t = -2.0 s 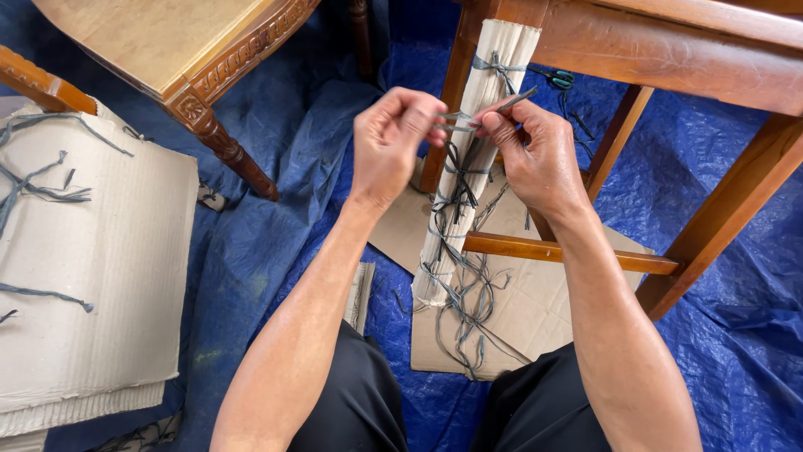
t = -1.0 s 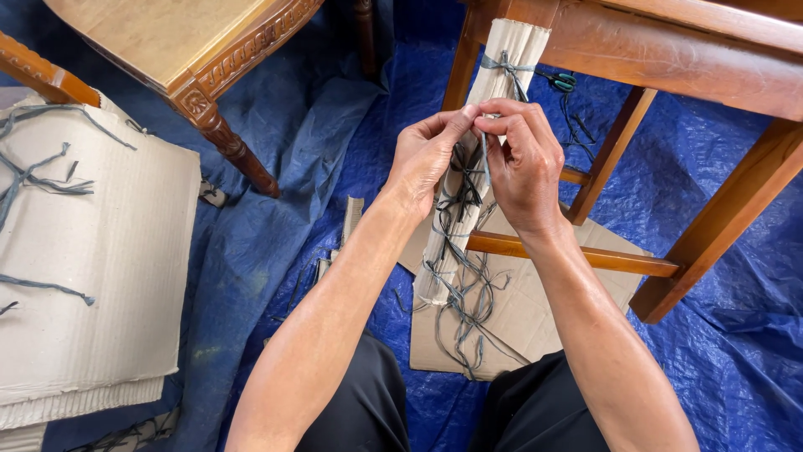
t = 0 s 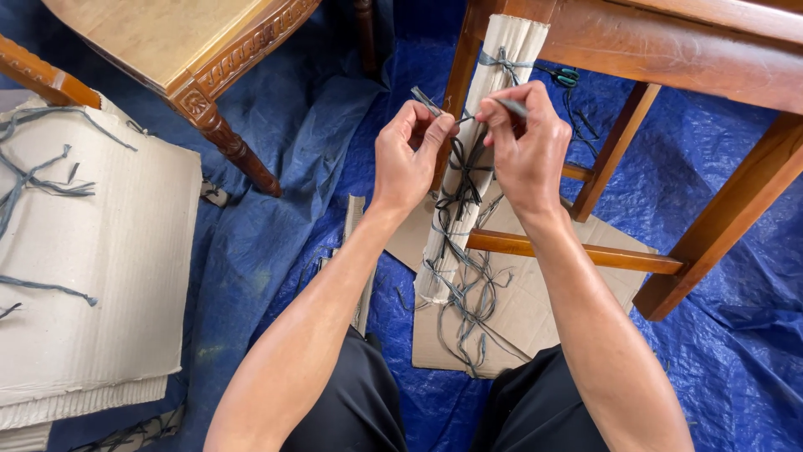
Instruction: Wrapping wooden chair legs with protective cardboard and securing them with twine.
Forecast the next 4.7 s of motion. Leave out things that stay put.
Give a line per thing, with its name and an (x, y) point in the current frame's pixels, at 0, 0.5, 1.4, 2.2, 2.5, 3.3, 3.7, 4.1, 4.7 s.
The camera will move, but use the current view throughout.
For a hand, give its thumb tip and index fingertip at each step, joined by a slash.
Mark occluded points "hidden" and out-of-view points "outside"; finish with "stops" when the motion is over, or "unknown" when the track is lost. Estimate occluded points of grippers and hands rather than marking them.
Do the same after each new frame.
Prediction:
grey twine tie: (467, 118) (480, 113) (477, 125) (483, 122) (484, 121) (483, 121) (487, 145) stops
left hand: (449, 115)/(442, 127) (481, 106)/(473, 107) (480, 127)/(471, 114) (477, 114)/(482, 105) (473, 117)/(476, 108) (460, 106)/(455, 103) (441, 122)/(444, 102) (408, 156)/(412, 142) (380, 302)/(376, 300)
right hand: (487, 96)/(496, 105) (477, 118)/(482, 113) (489, 123)/(487, 109) (495, 120)/(501, 118) (496, 120)/(499, 117) (494, 125)/(505, 126) (520, 147)/(532, 133) (568, 184)/(580, 175) (523, 303)/(536, 299)

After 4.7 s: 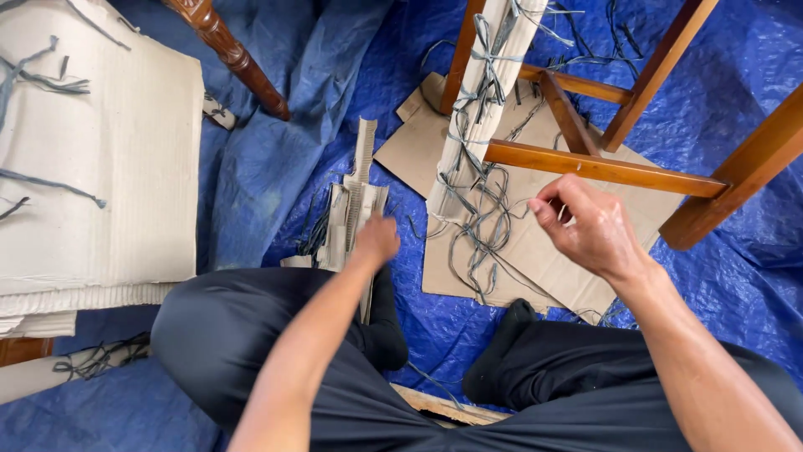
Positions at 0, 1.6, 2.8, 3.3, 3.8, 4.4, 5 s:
long folded cardboard strip: (365, 232) (528, 174) outside outside outside outside (509, 266)
left hand: (389, 228)/(385, 226) (510, 166)/(523, 166) unknown
right hand: (531, 204)/(545, 201) (541, 236)/(533, 229) (784, 174)/(782, 165) outside/(798, 149) (787, 143)/(793, 142) (792, 138)/outside (560, 294)/(564, 273)

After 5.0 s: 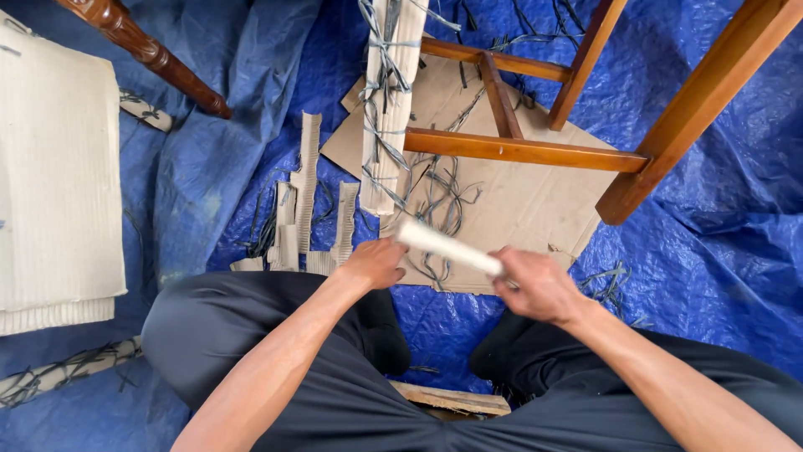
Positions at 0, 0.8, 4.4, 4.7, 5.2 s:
long folded cardboard strip: (449, 249) (362, 248) (313, 239) stops
teal-handled scissors: hidden hidden (542, 181) (551, 196) (567, 223)
left hand: (401, 270)/(407, 251) (316, 191)/(306, 192) unknown
right hand: (501, 273)/(503, 251) (492, 254)/(497, 246) (554, 201)/(557, 192) (571, 230)/(586, 220) (560, 241)/(573, 228)

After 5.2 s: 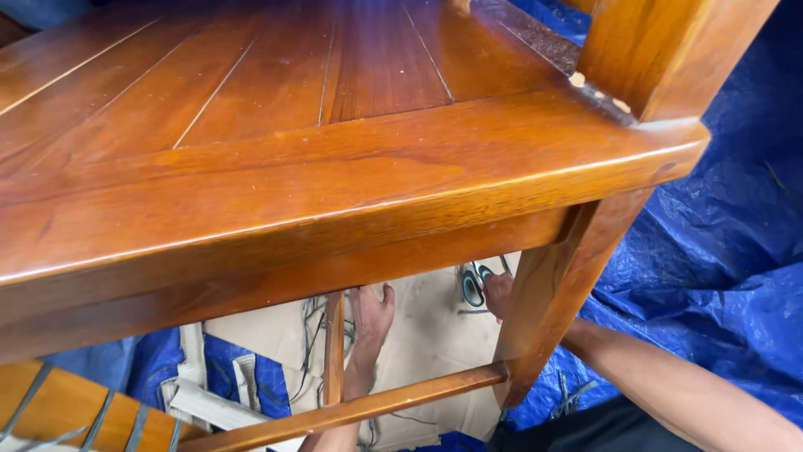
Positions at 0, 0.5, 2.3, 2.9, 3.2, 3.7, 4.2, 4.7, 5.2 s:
teal-handled scissors: (478, 282) (466, 263) stops
dark twine strands: hidden hidden hidden (305, 96) (299, 116) (251, 131) (322, 157) (401, 186) (489, 218)
curved dark twine piece: hidden hidden (251, 182) (251, 182) (251, 182) (251, 182) (252, 182) (293, 278) (354, 421)
left hand: (391, 285)/(371, 265) (394, 283)/(387, 279) (214, 334)/(197, 314) (259, 295)/(207, 285) (265, 294)/(213, 283) (259, 285)/(208, 276) (257, 213)/(247, 204) (188, 278)/(191, 270) outside/(332, 451)
right hand: (482, 297)/(490, 280) (488, 252)/(488, 250) (326, 176)/(317, 157) (284, 135)/(295, 107) (276, 139)/(277, 121) (248, 134)/(251, 128) (373, 268)/(372, 252) (474, 300)/(471, 305) (532, 246)/(519, 250)

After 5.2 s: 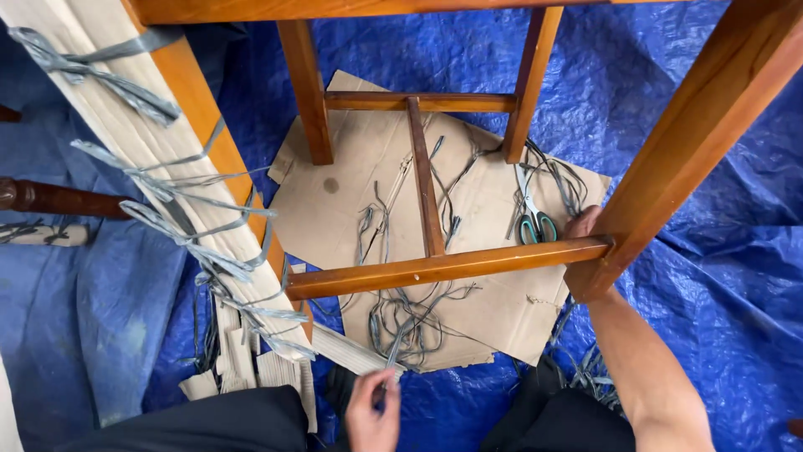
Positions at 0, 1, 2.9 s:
teal-handled scissors: (532, 216) (532, 216) (501, 314)
tangle of loose grey twine: (404, 320) (468, 318) (458, 354)
left hand: (389, 384)/(385, 371) (475, 396)/(474, 360) outside
right hand: (599, 212)/(584, 214) (491, 364)/(491, 342) (496, 298)/(516, 288)

